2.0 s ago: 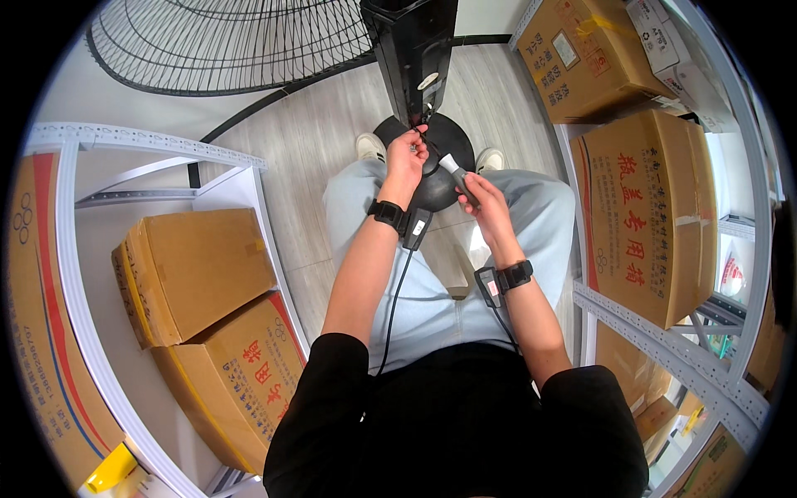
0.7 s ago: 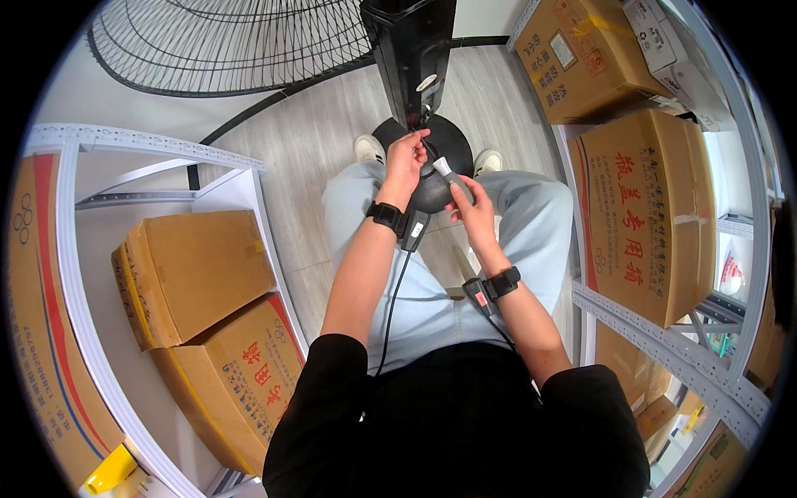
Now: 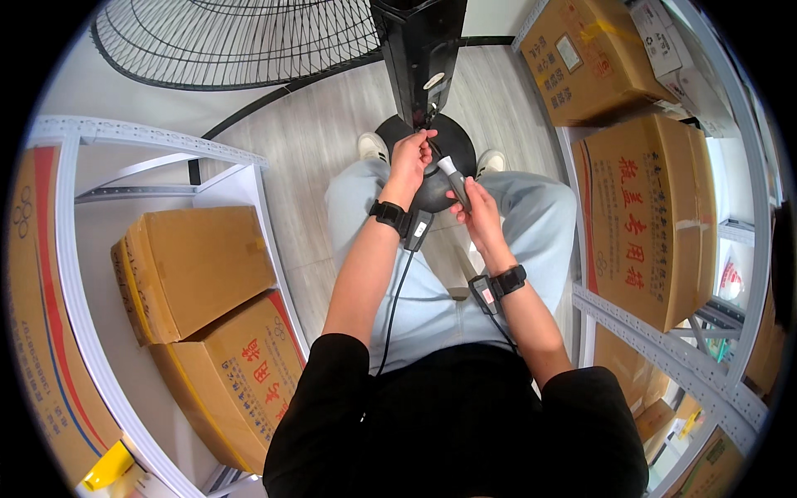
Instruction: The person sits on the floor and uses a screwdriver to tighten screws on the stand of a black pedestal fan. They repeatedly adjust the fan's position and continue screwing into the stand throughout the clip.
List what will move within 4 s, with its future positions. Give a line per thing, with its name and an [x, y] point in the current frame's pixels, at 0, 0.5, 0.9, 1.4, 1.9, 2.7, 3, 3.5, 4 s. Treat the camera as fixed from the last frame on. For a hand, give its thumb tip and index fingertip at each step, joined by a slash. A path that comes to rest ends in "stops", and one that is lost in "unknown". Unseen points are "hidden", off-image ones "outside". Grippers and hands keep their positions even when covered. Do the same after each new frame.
left hand: [424, 130]/[434, 134] [424, 133]/[433, 133] [424, 129]/[434, 132] [423, 129]/[433, 132] [424, 129]/[434, 132] [427, 126]/[403, 108] [431, 127]/[407, 110] [407, 127]/[406, 110] [409, 130]/[405, 111]

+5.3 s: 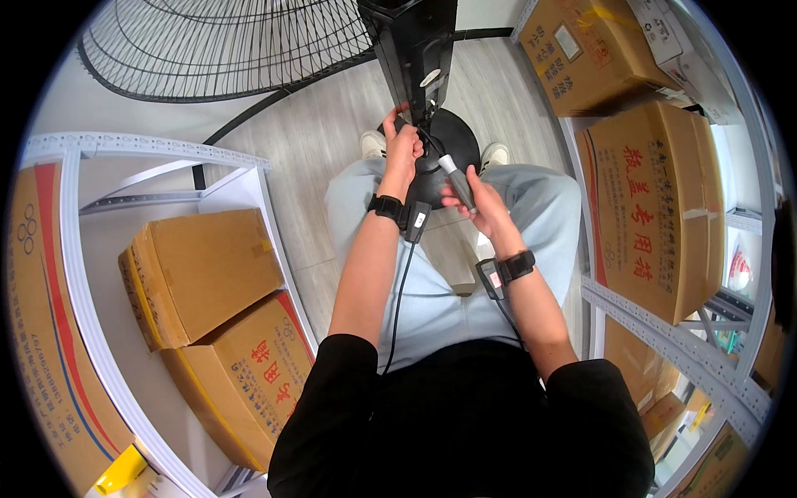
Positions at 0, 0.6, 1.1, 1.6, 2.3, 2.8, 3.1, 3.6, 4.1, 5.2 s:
gray and white screwdriver: [453, 173] [451, 172] [460, 164] [458, 165] [457, 167] [450, 172] [451, 171] [456, 167] [454, 168] [485, 139]
black pedestal fan: [415, 62] [416, 61] [411, 61] [408, 61] [413, 61] [407, 61] [407, 62] [407, 62] [404, 61] [394, 67]
left hand: [413, 128]/[403, 109] [432, 127]/[401, 110] [431, 127]/[398, 110] [428, 127]/[399, 109] [429, 127]/[400, 109] [427, 127]/[400, 110] [429, 126]/[399, 109] [431, 126]/[401, 109] [428, 126]/[399, 109] [455, 105]/[463, 110]
right hand: [467, 166]/[449, 184] [457, 174]/[452, 178] [464, 174]/[469, 164] [458, 181]/[468, 164] [458, 180]/[467, 164] [452, 183]/[460, 173] [464, 175]/[454, 174] [463, 174]/[462, 167] [460, 176]/[456, 176] [487, 150]/[493, 135]

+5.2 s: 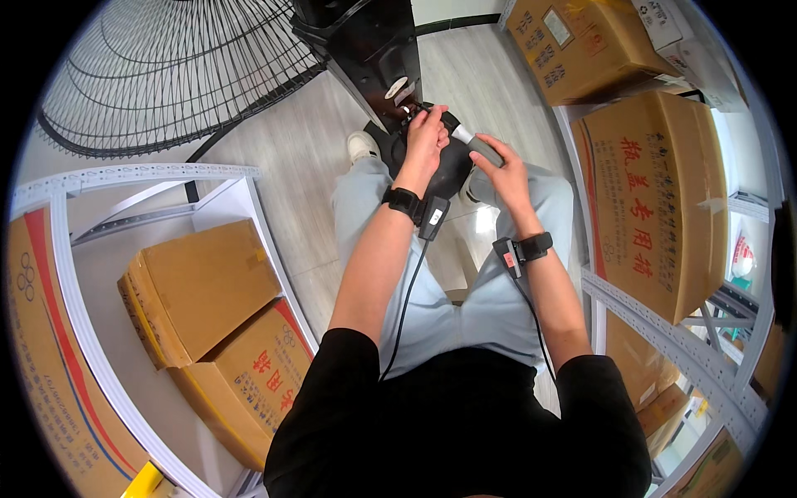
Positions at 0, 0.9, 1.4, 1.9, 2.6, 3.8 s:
black pedestal fan: [371, 70] [357, 67] [361, 70] [361, 70] [358, 70] [354, 69]
right hand: [473, 153]/[479, 136] [474, 150]/[468, 146] [475, 153]/[473, 144] [478, 148]/[481, 133] [473, 150]/[474, 140] [490, 143]/[469, 157]

